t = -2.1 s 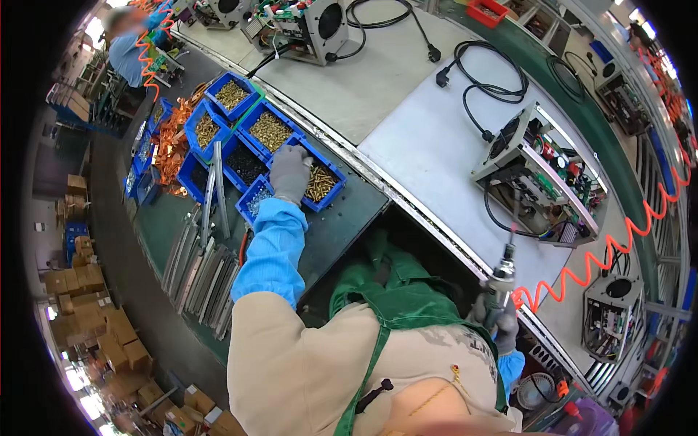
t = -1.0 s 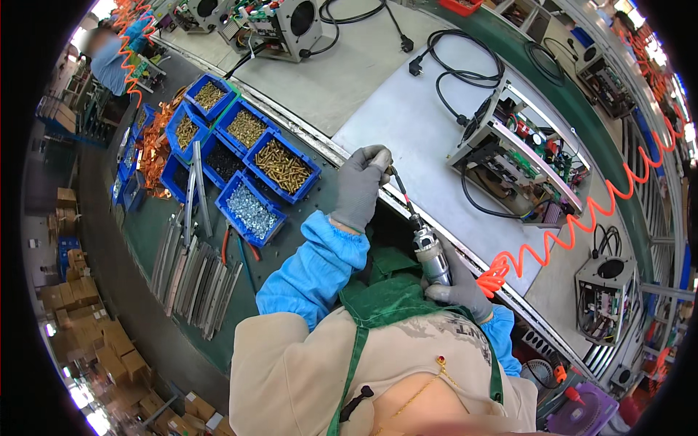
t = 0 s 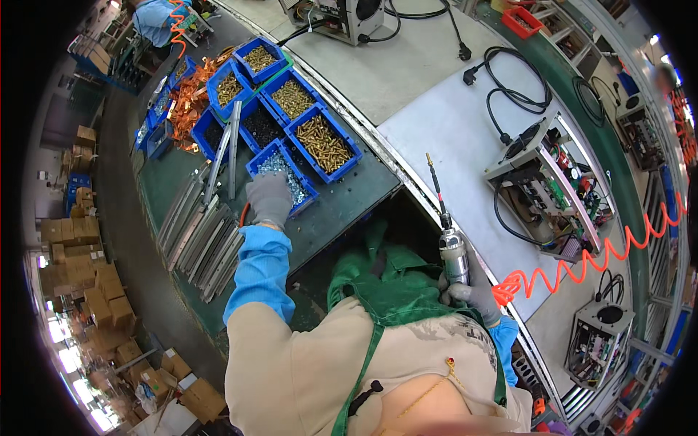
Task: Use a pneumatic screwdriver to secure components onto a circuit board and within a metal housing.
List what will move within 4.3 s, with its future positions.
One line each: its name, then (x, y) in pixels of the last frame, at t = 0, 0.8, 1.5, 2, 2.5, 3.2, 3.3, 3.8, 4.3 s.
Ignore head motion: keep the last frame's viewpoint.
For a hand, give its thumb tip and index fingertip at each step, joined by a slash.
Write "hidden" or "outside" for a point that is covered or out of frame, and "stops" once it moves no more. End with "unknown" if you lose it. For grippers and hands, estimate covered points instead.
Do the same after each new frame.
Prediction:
silver pneumatic screwdriver: (454, 253) (503, 267) (490, 251) (496, 243) (496, 246) (493, 241) (494, 241) (505, 241) (485, 275)
open metal housing with circuit board: (549, 187) (549, 187) (549, 187) (549, 187) (557, 194) (557, 192) (558, 192) (560, 190) (574, 190)
brass standoff screw: (429, 159) (543, 178) (547, 180) hidden hidden hidden hidden hidden hidden
left hand: (287, 187)/(281, 180) (522, 137)/(525, 133) (550, 160)/(554, 162) (555, 161)/(557, 168) (550, 166)/(550, 168) (538, 164)/(542, 163) (539, 163)/(543, 163) (535, 169)/(544, 166) (556, 169)/(560, 165)
right hand: (453, 293)/(459, 237) (490, 293)/(513, 255) (463, 261)/(509, 252) (475, 252)/(508, 241) (475, 257)/(509, 242) (469, 252)/(508, 244) (471, 251)/(511, 242) (477, 251)/(519, 246) (455, 293)/(500, 268)

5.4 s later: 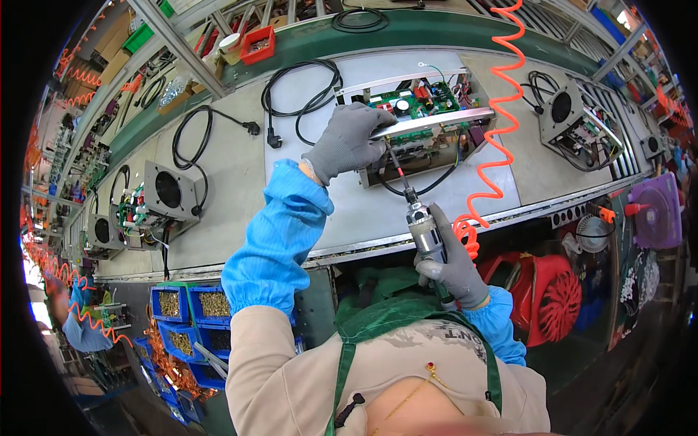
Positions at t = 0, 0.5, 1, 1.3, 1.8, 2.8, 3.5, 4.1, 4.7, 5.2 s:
silver pneumatic screwdriver: (424, 232) (425, 231) (421, 236) (418, 236) (414, 235) (421, 232) (428, 236) (492, 228) (436, 184) (423, 180)
left hand: (381, 143)/(391, 124) (385, 145)/(393, 127) (384, 143)/(394, 126) (385, 142)/(395, 125) (384, 138)/(395, 124) (384, 141)/(393, 98) (391, 161)/(414, 128) (459, 258)/(459, 243) (271, 307)/(277, 296) (239, 331)/(228, 330)
right hand: (422, 269)/(430, 209) (427, 262)/(422, 214) (437, 245)/(416, 261) (443, 235)/(421, 252) (403, 267)/(405, 238) (424, 250)/(419, 242) (420, 280)/(429, 225) (472, 259)/(468, 225) (413, 202)/(409, 174) (397, 203)/(396, 178)

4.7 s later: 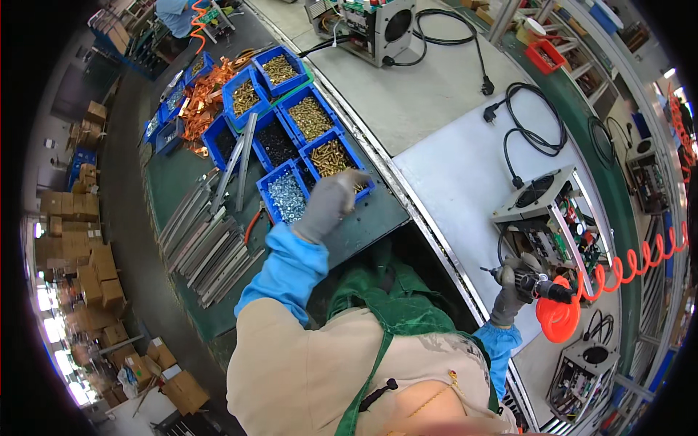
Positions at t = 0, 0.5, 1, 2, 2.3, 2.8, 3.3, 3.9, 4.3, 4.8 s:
silver pneumatic screwdriver: (528, 283) (525, 270) (594, 307) (631, 373) (635, 368) (636, 359) (643, 355) (657, 331) (659, 317) (673, 274)
yellow-green wire with ring terminal: (613, 243) (613, 243) (613, 243) (613, 243) (613, 243) (613, 243) (612, 238) (615, 261) hidden hidden
left hand: (362, 184)/(371, 184) (290, 153)/(283, 141) (289, 153)/(283, 146) (451, 217)/(452, 202) (582, 301)/(582, 295) (586, 306)/(584, 298) (603, 245)/(600, 235) (608, 257)/(609, 256) (605, 253)/(604, 251) (601, 251)/(601, 255)
right hand: (507, 271)/(527, 257) (498, 257)/(517, 246) (576, 290)/(599, 267) (631, 388)/(650, 378) (634, 377)/(653, 358) (636, 364)/(654, 343) (647, 366)/(660, 350) (658, 327)/(673, 311) (657, 304)/(671, 288) (659, 272)/(665, 244)

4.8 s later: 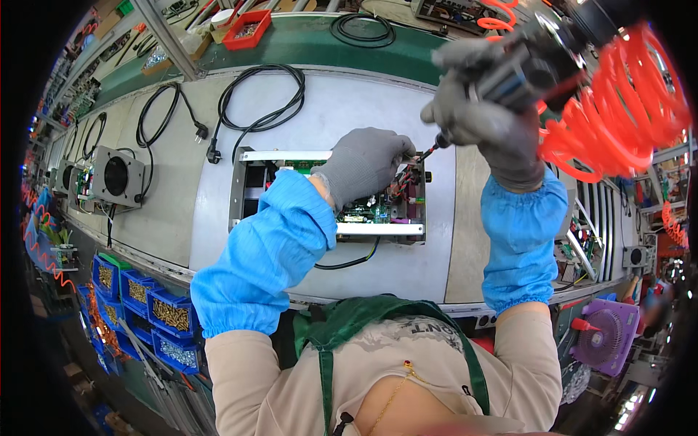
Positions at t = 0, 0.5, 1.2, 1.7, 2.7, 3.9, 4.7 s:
silver pneumatic screwdriver: (513, 78) (500, 59) (504, 74) (548, 104) (567, 291) (563, 315) (570, 303)
black cable with colored wire ends: (349, 264) (349, 264) (349, 264) (349, 264) (349, 264) (322, 268) (323, 271)
left hand: (394, 157)/(405, 155) (392, 159)/(402, 156) (336, 267)/(332, 245) (212, 325)/(206, 323) (381, 256)/(394, 245) (379, 249)/(375, 236) (390, 258)/(382, 246)
right hand: (465, 114)/(437, 59) (454, 80)/(438, 41) (485, 71)/(465, 33) (539, 95)/(515, 43) (576, 297)/(602, 233) (565, 323)/(587, 280) (570, 310)/(589, 264)

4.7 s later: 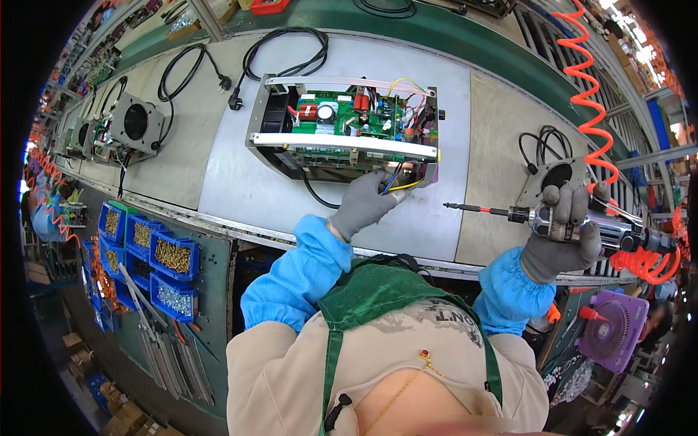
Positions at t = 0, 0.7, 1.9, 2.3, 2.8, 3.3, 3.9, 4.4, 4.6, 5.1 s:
silver pneumatic screwdriver: (589, 227) (587, 231) (557, 183) (478, 137) (473, 142) (577, 181) (599, 179) (577, 156) (572, 147) (556, 119)
black cable with colored wire ends: (333, 206) (327, 205) (333, 191) (334, 185) hidden hidden hidden (356, 165) stops
left hand: (402, 197)/(394, 187) (383, 185)/(388, 182) (396, 176)/(397, 173) (405, 171)/(402, 167) (415, 148)/(418, 114) (428, 115)/(432, 110) (429, 148)/(423, 154) (423, 148)/(426, 145) (425, 146)/(434, 143) (424, 149)/(439, 147)
right hand: (589, 234)/(602, 185) (593, 235)/(603, 183) (525, 196)/(523, 145) (464, 173)/(448, 140) (451, 175)/(434, 139) (544, 188)/(547, 135) (589, 178)/(621, 107) (539, 153)/(561, 83) (537, 136)/(559, 72) (517, 127)/(534, 52)

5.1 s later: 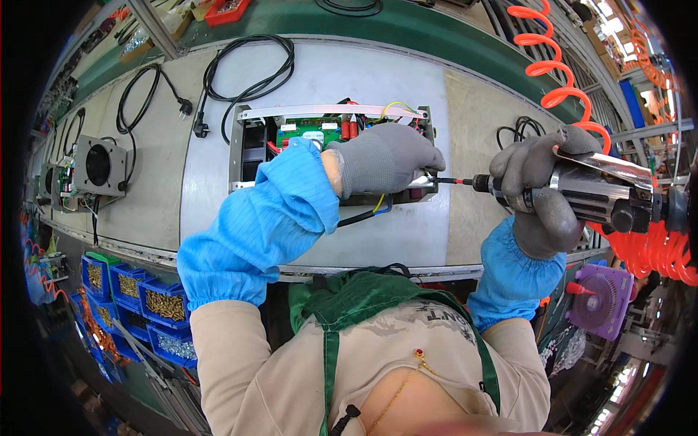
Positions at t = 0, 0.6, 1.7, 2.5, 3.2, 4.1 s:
silver pneumatic screwdriver: (578, 192) (573, 162) (581, 181) (578, 172) (564, 156) (575, 159)
open metal housing with circuit board: (332, 156) (331, 155) (333, 154) (334, 151) (333, 154) (307, 178)
left hand: (417, 174)/(431, 169) (411, 175)/(431, 174) (414, 172)/(432, 173) (422, 178)/(437, 170) (420, 174)/(435, 170) (211, 297)/(203, 294)
right hand: (539, 192)/(566, 115) (554, 167)/(560, 93) (557, 176)/(564, 108) (555, 168)/(560, 97) (516, 159)/(514, 94) (603, 180)/(590, 105)

